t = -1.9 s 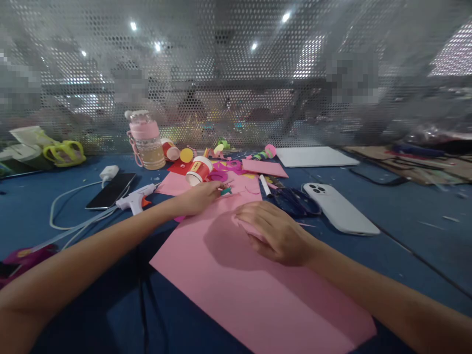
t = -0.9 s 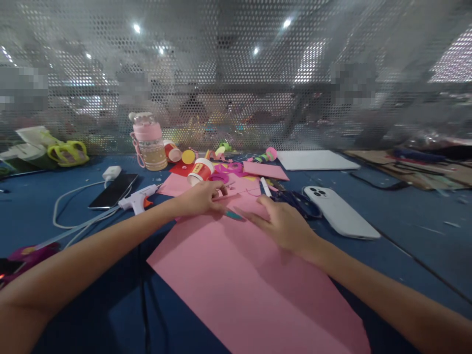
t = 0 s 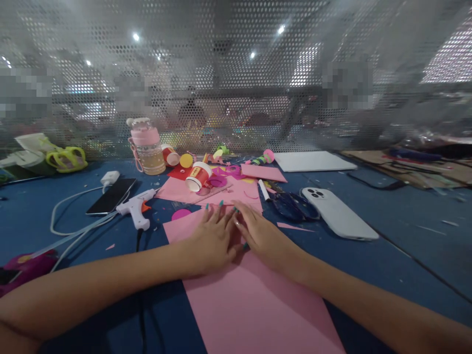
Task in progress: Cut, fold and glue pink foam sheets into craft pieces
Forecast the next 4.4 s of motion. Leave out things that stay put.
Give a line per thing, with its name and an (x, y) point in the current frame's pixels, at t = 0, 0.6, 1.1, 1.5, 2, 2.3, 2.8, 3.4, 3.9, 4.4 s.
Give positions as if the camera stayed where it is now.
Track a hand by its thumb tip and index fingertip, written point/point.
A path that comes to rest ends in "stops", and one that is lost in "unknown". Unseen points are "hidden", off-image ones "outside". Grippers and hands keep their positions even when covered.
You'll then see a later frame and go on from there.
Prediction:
left hand: (242, 246)/(240, 214) (238, 239)/(231, 196) (238, 233)/(236, 193) (236, 233)/(238, 212) (240, 235)/(242, 196) (250, 237)/(253, 202) (253, 237)/(247, 192) (252, 230)/(243, 180) (247, 227)/(242, 183) (249, 229)/(245, 185)
right hand: (239, 222)/(231, 204) (228, 221)/(230, 194) (222, 210)/(228, 188) (222, 210)/(230, 180) (219, 213)/(231, 178) (222, 211)/(237, 175) (239, 203)/(251, 170) (240, 214)/(246, 194) (239, 215)/(242, 186) (236, 216)/(234, 190)

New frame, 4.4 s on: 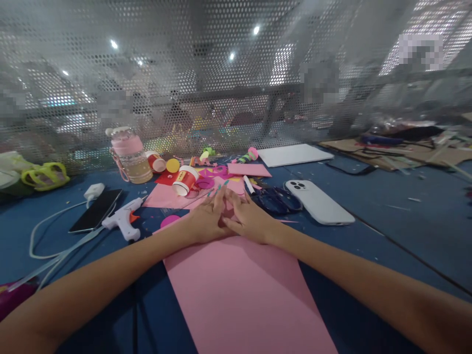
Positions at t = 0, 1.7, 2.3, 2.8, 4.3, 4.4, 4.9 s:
right hand: (223, 218)/(219, 193) (227, 215)/(230, 204) (227, 213)/(231, 205) (229, 212)/(231, 205) (218, 220)/(221, 192) stops

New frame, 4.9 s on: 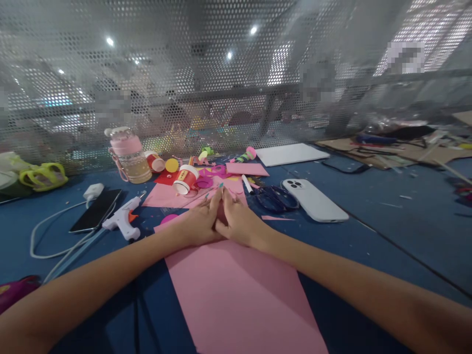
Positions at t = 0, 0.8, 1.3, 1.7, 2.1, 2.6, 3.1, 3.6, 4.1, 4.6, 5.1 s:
large pink foam sheet: (239, 284) (239, 284) (239, 284) (239, 284) (239, 284) (233, 275) (238, 278) (229, 272) (223, 265) stops
left hand: (226, 233)/(224, 190) (225, 234)/(223, 189) (225, 236)/(223, 191) (225, 235)/(224, 190) (226, 234)/(223, 192) (213, 213)/(215, 188) (213, 218)/(222, 208) (248, 258)/(218, 213) (243, 252)/(220, 212) stops
right hand: (218, 220)/(219, 189) (216, 220)/(220, 185) (216, 221)/(219, 187) (216, 221)/(220, 190) (217, 221)/(219, 188) (217, 222)/(221, 186) (218, 226)/(218, 187) (214, 210)/(208, 194) (201, 206)/(203, 188) (204, 210)/(203, 192) (209, 199)/(218, 194)

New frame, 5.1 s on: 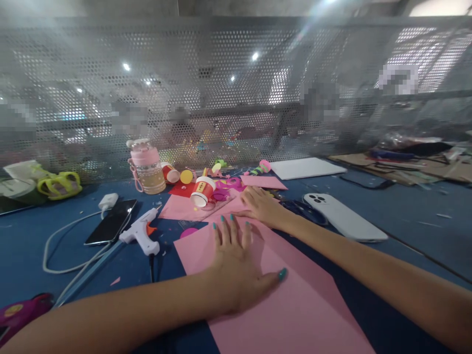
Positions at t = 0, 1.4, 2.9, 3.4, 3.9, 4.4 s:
left hand: (289, 273)/(248, 224) (287, 270)/(264, 234) (286, 269)/(267, 235) (273, 242)/(266, 225) (226, 202)/(227, 206) unknown
right hand: (234, 211)/(241, 205) (240, 199)/(243, 205) (234, 212)/(241, 206) (237, 207)/(242, 205) (232, 203)/(232, 201) (240, 212)/(241, 218)

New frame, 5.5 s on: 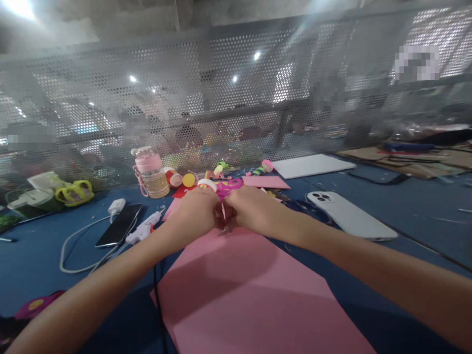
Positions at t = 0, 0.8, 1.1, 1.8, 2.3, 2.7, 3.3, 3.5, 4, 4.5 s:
large pink foam sheet: (252, 297) (249, 295) (251, 294) (247, 296) (242, 295) (245, 296) (249, 296) (262, 299) (263, 301) (264, 304)
left hand: (217, 218)/(216, 220) (215, 210)/(224, 216) (215, 207)/(228, 205) (218, 212)/(225, 206) (215, 216)/(228, 213) (217, 221)/(226, 218) (218, 220)/(226, 219) (217, 221)/(225, 219) (222, 230)/(225, 221) (220, 232)/(233, 228)
right hand: (224, 230)/(229, 225) (223, 229)/(230, 221) (222, 221)/(228, 222) (224, 229)/(231, 221) (228, 224)/(227, 225) (228, 234)/(230, 229) (229, 228)/(233, 223) (231, 223)/(231, 224) (232, 231)/(230, 233) (238, 231)/(234, 231)

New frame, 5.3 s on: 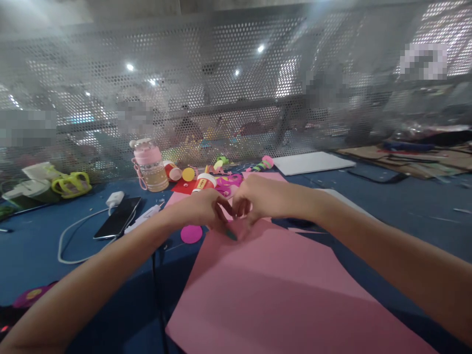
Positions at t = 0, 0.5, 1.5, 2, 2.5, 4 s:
large pink foam sheet: (277, 294) (291, 291) (296, 285) (283, 302) (276, 304) (281, 280)
small pink foam strip: (228, 214) (238, 210) (235, 213) (236, 220) (234, 217) hidden
left hand: (230, 236)/(235, 219) (233, 229)/(239, 208) (229, 226)/(237, 210) (232, 237)/(242, 225) (232, 241)/(245, 224) (220, 216)/(227, 198)
right hand: (243, 226)/(239, 223) (246, 223)/(250, 216) (235, 218)/(246, 220) (242, 240)/(248, 232) unknown

